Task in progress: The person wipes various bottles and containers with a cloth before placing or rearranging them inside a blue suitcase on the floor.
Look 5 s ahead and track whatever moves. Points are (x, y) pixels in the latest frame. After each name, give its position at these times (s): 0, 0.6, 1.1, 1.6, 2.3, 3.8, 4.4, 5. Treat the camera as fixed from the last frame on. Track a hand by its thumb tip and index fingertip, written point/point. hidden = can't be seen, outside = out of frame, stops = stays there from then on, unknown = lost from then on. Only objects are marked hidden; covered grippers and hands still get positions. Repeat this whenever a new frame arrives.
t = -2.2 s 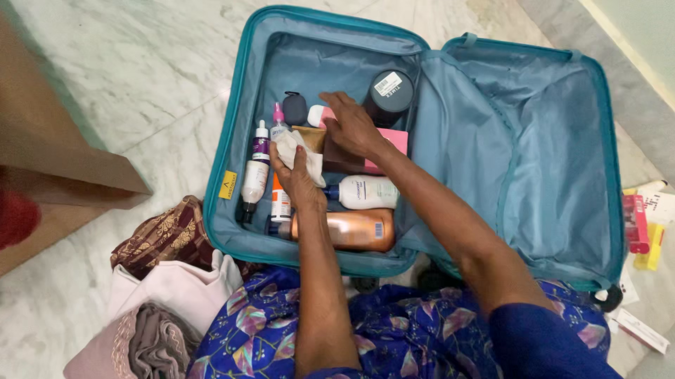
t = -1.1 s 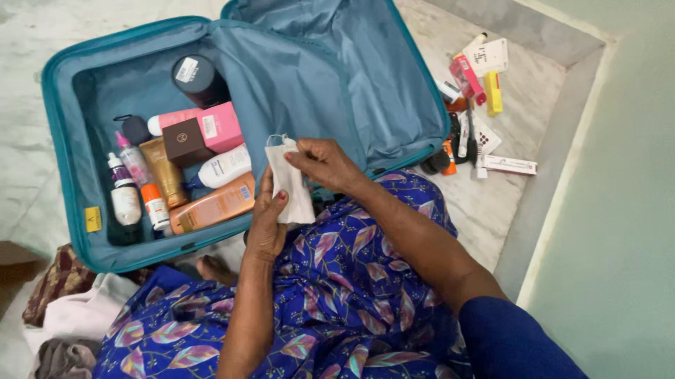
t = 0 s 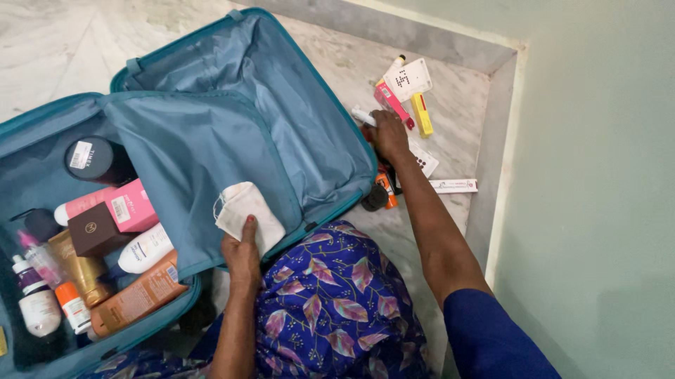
white cloth with string loops: (249, 216) (224, 226) (65, 265) (61, 261) (59, 258) (62, 237) (60, 227) (82, 239)
small white pump bottle with grey label: (365, 118) (360, 102) (64, 273) (78, 280) (83, 279) (65, 272) (61, 267) (113, 215)
left hand: (250, 218)/(249, 212) (217, 225)/(222, 211) (39, 278)/(67, 241) (82, 274)/(70, 251) (68, 278)/(72, 249) (67, 272)/(78, 243) (66, 270)/(81, 238) (106, 276)/(84, 246)
right hand: (371, 129)/(373, 116) (357, 114)/(364, 93) (89, 284)/(77, 243) (119, 279)/(95, 256) (121, 288)/(108, 253) (100, 279)/(77, 243) (79, 290)/(71, 250) (121, 227)/(123, 217)

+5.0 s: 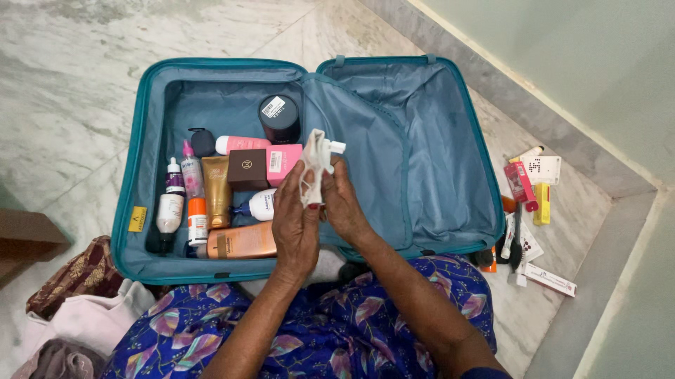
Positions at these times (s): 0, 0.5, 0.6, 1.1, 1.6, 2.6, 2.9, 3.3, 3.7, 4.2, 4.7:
white cloth with string loops: (314, 164) (287, 168) (288, 171) (289, 171) (301, 177) (319, 199) (316, 191) (294, 173) (301, 175) stops
small white pump bottle with grey label: (330, 158) (306, 170) (308, 175) (306, 174) (313, 188) (327, 192) (325, 191) (322, 175) (316, 183) (330, 168) (317, 176)
left hand: (315, 201)/(308, 170) (301, 193)/(288, 163) (312, 204)/(297, 169) (318, 204)/(296, 164) (313, 213)/(301, 171) (327, 215)/(317, 176) (329, 213)/(317, 177) (318, 200)/(296, 174) (322, 206)/(301, 174) (311, 205)/(311, 173) (321, 205)/(301, 169)
right hand: (325, 170)/(316, 163) (310, 187)/(301, 161) (316, 182)/(305, 153) (304, 189)/(304, 169) (302, 193)/(301, 184) (335, 188)/(326, 169) (344, 180)/(331, 172) (315, 187)/(319, 163) (313, 195)/(310, 177) (327, 175)/(321, 167) (319, 184)/(315, 171)

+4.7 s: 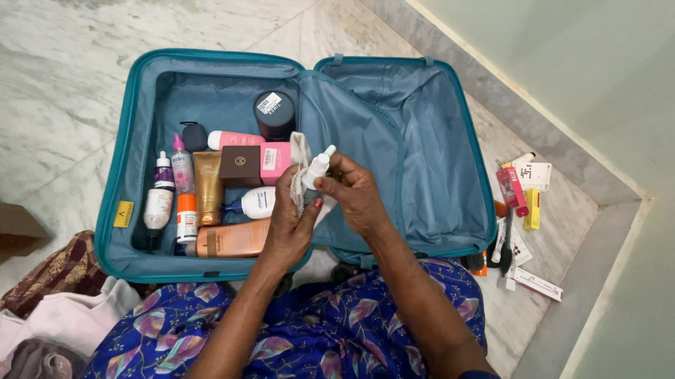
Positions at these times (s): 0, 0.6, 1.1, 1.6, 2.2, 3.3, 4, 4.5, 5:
white cloth with string loops: (301, 172) (295, 169) (288, 165) (275, 166) (265, 162) (285, 155) (287, 173) (273, 165) (276, 169)
small white pump bottle with grey label: (315, 172) (315, 171) (314, 173) (312, 171) (293, 183) (299, 169) (289, 176) (282, 180) (283, 194)
left hand: (319, 201)/(300, 164) (316, 197)/(300, 164) (305, 201)/(294, 161) (280, 189)/(279, 165) (263, 178)/(273, 164) (291, 185)/(284, 160) (283, 184)/(286, 161) (263, 181)/(271, 164) (266, 186)/(268, 158)
right hand: (318, 180)/(314, 167) (313, 184)/(312, 158) (307, 194)/(305, 159) (299, 189)/(309, 163) (281, 199)/(293, 172) (294, 194)/(301, 144) (290, 207)/(291, 175) (294, 187)/(293, 169) (300, 197)/(277, 189)

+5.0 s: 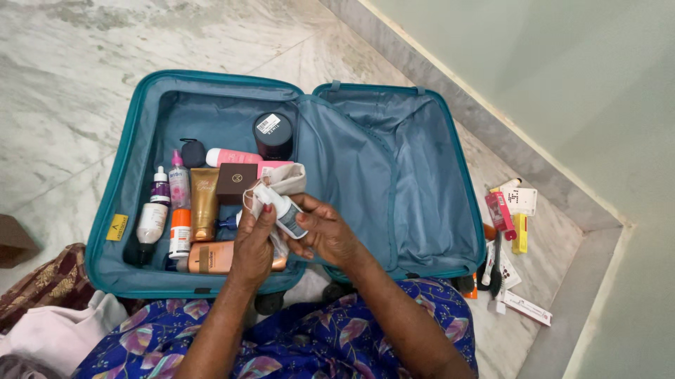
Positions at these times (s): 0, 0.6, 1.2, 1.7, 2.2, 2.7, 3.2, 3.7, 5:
white cloth with string loops: (278, 187) (276, 186) (285, 189) (285, 186) (282, 187) (289, 197) (289, 181) (303, 193) (312, 234)
small white pump bottle with grey label: (285, 212) (280, 207) (284, 210) (282, 202) (281, 203) (285, 197) (305, 189) (319, 181) (318, 206)
left hand: (269, 204)/(271, 177) (263, 201)/(261, 179) (267, 204)/(266, 176) (275, 206)/(280, 185) (274, 200)/(279, 177) (285, 205)/(280, 179) (294, 210)/(285, 182) (304, 218)/(307, 190) (325, 230)/(317, 194)
right hand: (302, 215)/(279, 207) (285, 221)/(283, 201) (292, 214)/(281, 201) (283, 223)/(294, 192) (281, 220)/(279, 196) (292, 219)/(287, 193) (305, 202)/(300, 184) (320, 191)/(308, 174) (315, 207)/(314, 206)

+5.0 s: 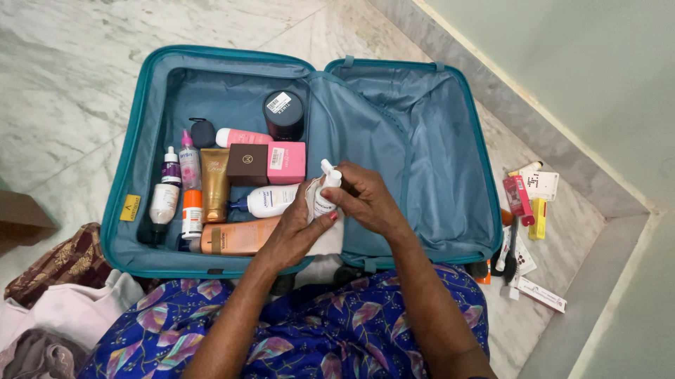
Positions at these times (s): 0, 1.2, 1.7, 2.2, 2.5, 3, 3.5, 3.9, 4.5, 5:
white cloth with string loops: (322, 219) (305, 206) (289, 170) (315, 180) (310, 183) (291, 181) (279, 185) (308, 189) (303, 204) (311, 202)
small white pump bottle with grey label: (328, 191) (309, 190) (318, 183) (332, 174) (324, 183) (365, 184) (324, 210) (358, 190) (342, 198) (358, 197)
left hand: (335, 215)/(328, 178) (312, 197)/(302, 168) (290, 181)/(292, 165) (324, 202)/(306, 176) (326, 208)/(316, 168) (265, 177)/(277, 159) (241, 172)/(270, 157) (273, 172)/(257, 145) (298, 188)/(307, 190) (293, 181)/(297, 169)
right hand: (325, 191)/(324, 190) (308, 201)/(306, 178) (322, 182)/(321, 171) (325, 181)/(321, 176) (328, 188)/(320, 174) (354, 162)/(359, 165) (317, 210)/(308, 194) (334, 186)/(338, 188) (319, 204)/(314, 183) (339, 186)/(341, 181)

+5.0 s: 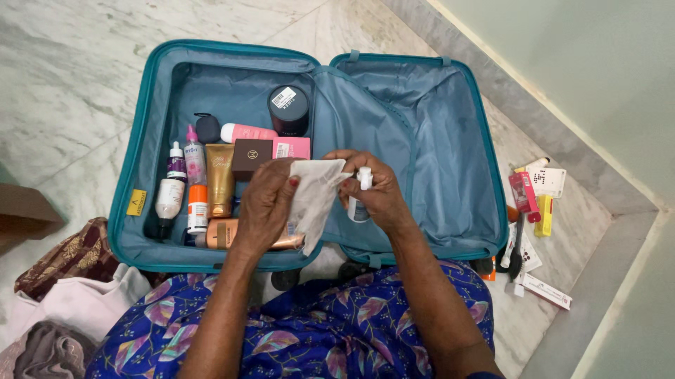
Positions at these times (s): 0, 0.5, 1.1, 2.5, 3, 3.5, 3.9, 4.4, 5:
white cloth with string loops: (314, 198) (323, 193) (327, 179) (319, 180) (315, 180) (320, 224) (313, 180) (320, 208) (314, 208)
small white pump bottle with grey label: (361, 193) (360, 178) (359, 186) (334, 181) (330, 181) (328, 193) (324, 179) (320, 179) (328, 172)
left hand: (296, 177)/(300, 165) (340, 211)/(322, 172) (301, 202)/(324, 168) (332, 204)/(323, 170) (334, 202)/(316, 167) (337, 218)/(328, 177) (332, 200)/(313, 167) (323, 198)/(304, 166) (311, 192)/(297, 156)
right hand: (342, 182)/(344, 177) (338, 168)/(343, 169) (358, 150)/(354, 148) (329, 187)/(328, 174) (320, 184)/(323, 169) (324, 196)/(319, 184) (323, 184)/(329, 159) (330, 180)/(323, 168) (311, 188)/(317, 163)

